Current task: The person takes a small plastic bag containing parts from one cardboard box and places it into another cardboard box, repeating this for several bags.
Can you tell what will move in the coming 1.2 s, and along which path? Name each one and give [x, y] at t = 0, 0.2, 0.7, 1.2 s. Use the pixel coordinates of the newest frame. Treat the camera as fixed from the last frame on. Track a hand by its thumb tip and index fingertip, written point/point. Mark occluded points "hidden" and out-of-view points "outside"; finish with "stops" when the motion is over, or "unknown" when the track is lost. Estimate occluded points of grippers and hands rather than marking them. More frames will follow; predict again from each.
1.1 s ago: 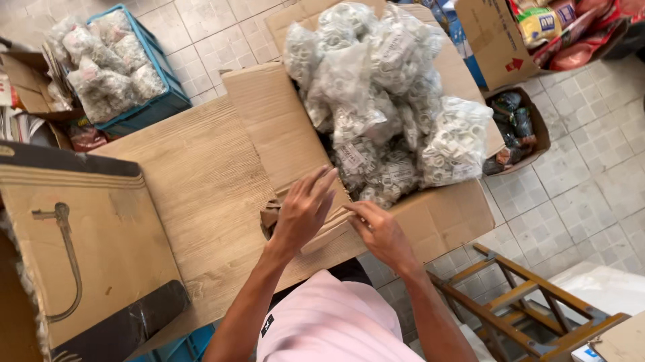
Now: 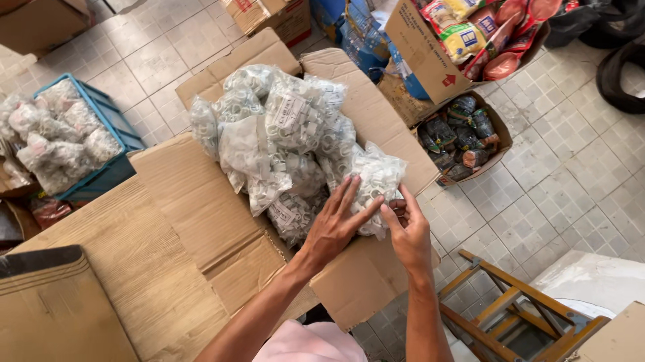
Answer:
small clear plastic bag of white parts: [375, 187] [359, 205] [226, 302] outside
left hand: [367, 215]/[383, 198] [356, 229]/[371, 214] [219, 305]/[229, 298] [132, 359]/[117, 329]
right hand: [384, 206]/[401, 184] [383, 212]/[388, 194] [280, 295]/[287, 260] [166, 356]/[181, 328]

